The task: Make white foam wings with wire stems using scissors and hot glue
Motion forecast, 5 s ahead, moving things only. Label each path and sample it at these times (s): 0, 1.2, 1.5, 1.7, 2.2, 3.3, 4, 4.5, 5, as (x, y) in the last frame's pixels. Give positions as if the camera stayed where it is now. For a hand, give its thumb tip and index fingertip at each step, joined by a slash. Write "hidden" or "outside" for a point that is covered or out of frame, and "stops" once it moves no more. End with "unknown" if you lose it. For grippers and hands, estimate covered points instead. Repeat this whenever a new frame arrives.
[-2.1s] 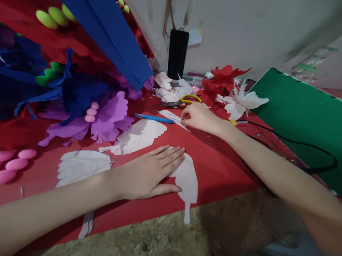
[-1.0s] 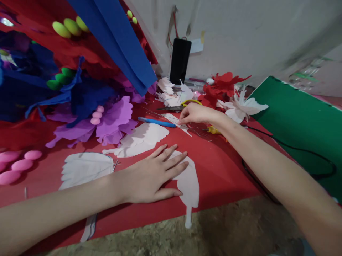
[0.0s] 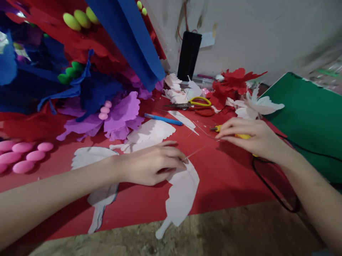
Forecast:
thin metal wire: (202, 148) (200, 168) (201, 170) (200, 173) (200, 174) (199, 173) (165, 172) (175, 145) (178, 137)
white foam wing cutout: (182, 191) (191, 185) (191, 185) (191, 185) (191, 185) (191, 185) (178, 182) stops
left hand: (171, 169)/(187, 174) (174, 178)/(182, 168) (174, 179)/(182, 168) (174, 179)/(182, 168) (175, 179)/(183, 168) (175, 178)/(182, 169) (182, 157)/(182, 167) (181, 146)/(178, 153) (175, 143)/(173, 147)
right hand: (222, 136)/(219, 142) (224, 158)/(220, 162) (216, 166)/(215, 169) (210, 170)/(209, 174) (208, 170)/(208, 174) (207, 170)/(205, 173) (192, 159)/(190, 164) (185, 141)/(182, 144) (253, 55)/(239, 67)

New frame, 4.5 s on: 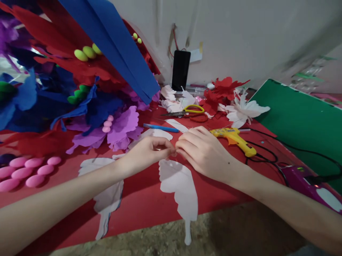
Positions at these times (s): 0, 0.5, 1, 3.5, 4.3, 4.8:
thin metal wire: (172, 151) (174, 144) (191, 159) (189, 128) (188, 142) (191, 150)
scissors with yellow and red handles: (185, 113) (185, 113) hidden (199, 142) (210, 122) (200, 110)
left hand: (177, 152)/(175, 158) (172, 150)/(171, 154) (174, 165)/(172, 170) (185, 132)/(180, 139) (188, 143)/(183, 149) (190, 150)/(188, 154)
right hand: (180, 147)/(179, 149) (228, 74)/(220, 83) unknown

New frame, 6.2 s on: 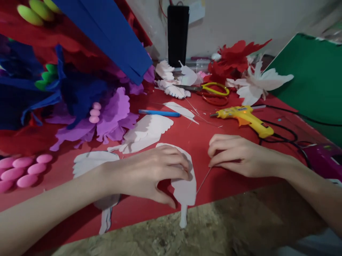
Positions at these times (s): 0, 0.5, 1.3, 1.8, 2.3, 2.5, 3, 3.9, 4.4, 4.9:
thin metal wire: (204, 180) (204, 181) (204, 179) (198, 170) (205, 227) (208, 219) (214, 190) (185, 164) stops
white foam wing cutout: (184, 179) (183, 179) (184, 170) (185, 170) (182, 172) (185, 172) (187, 168) (186, 164) stops
left hand: (178, 207)/(190, 189) (177, 211)/(191, 196) (182, 201)/(188, 194) (185, 175)/(198, 168) (174, 154)/(186, 160) (175, 153)/(185, 159) (178, 151)/(180, 153) (174, 152)/(175, 144) (176, 152)/(178, 149) (175, 152)/(179, 150)
right hand: (214, 161)/(211, 170) (216, 161)/(213, 172) (216, 163)/(212, 173) (215, 157)/(212, 164) (213, 194)/(206, 206) (217, 188)/(213, 199) (221, 173)/(218, 183) (191, 149)/(184, 154) (177, 184)/(188, 153) (176, 187)/(187, 150)

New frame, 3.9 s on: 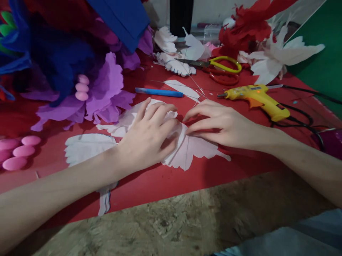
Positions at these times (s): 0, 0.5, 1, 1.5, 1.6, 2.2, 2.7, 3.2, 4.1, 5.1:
left hand: (175, 135)/(176, 126) (178, 135)/(181, 132) (177, 135)/(181, 133) (178, 134)/(181, 132) (178, 134)/(181, 132) (185, 138)/(187, 136) (189, 165)/(195, 129) (187, 168)/(194, 127) (187, 168)/(191, 133) (187, 165)/(190, 134)
right hand: (195, 130)/(187, 138) (179, 168)/(191, 136) (178, 171)/(190, 133) (181, 163)/(189, 128) (182, 162)/(191, 127) (203, 156)/(187, 150) (206, 155)/(190, 150) (206, 155)/(191, 151) (205, 155)/(195, 152) (265, 106)/(264, 101)

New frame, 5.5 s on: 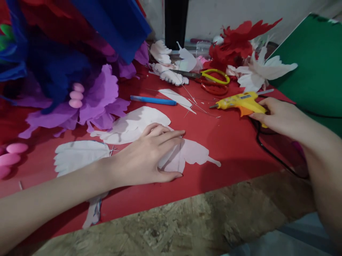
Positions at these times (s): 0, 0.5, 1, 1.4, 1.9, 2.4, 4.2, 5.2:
yellow hot glue gun: (246, 103) (248, 96) (228, 120) (221, 131) (221, 132) (225, 126) (235, 124) (234, 130)
right hand: (248, 114)/(250, 107) (238, 123)/(248, 108) (217, 144)/(237, 132) (213, 148)/(232, 145) (216, 146)/(232, 147) (220, 142)/(236, 144) (215, 156)/(242, 145) (214, 162)/(245, 150)

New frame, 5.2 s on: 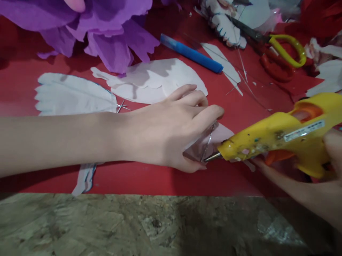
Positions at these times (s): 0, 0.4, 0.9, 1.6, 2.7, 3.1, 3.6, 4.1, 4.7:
thin metal wire: (207, 144) (207, 144) (207, 144) (206, 146) (207, 146) (208, 146) (212, 140) (241, 137) hidden
white foam wing cutout: (212, 142) (212, 142) (212, 142) (212, 143) (213, 143) (213, 144) (216, 141) (245, 133) (250, 144)
yellow hot glue gun: (297, 132) (298, 129) (297, 127) (307, 115) (314, 115) (294, 121) (293, 105) (315, 93) (307, 99)
left hand: (200, 162)/(213, 125) (200, 162)/(213, 125) (203, 161)/(216, 127) (202, 162)/(214, 126) (200, 164)/(212, 124) (200, 161)/(215, 122) (200, 163)/(225, 111) (254, 137)/(244, 82) unknown
right hand: (248, 163)/(298, 163) (249, 159)/(295, 156) (248, 154)/(297, 155) (253, 144)/(312, 154) (261, 145)/(320, 152) (258, 146)/(318, 154) (289, 138)/(284, 117) (300, 120)/(310, 100) (295, 110)/(302, 109)

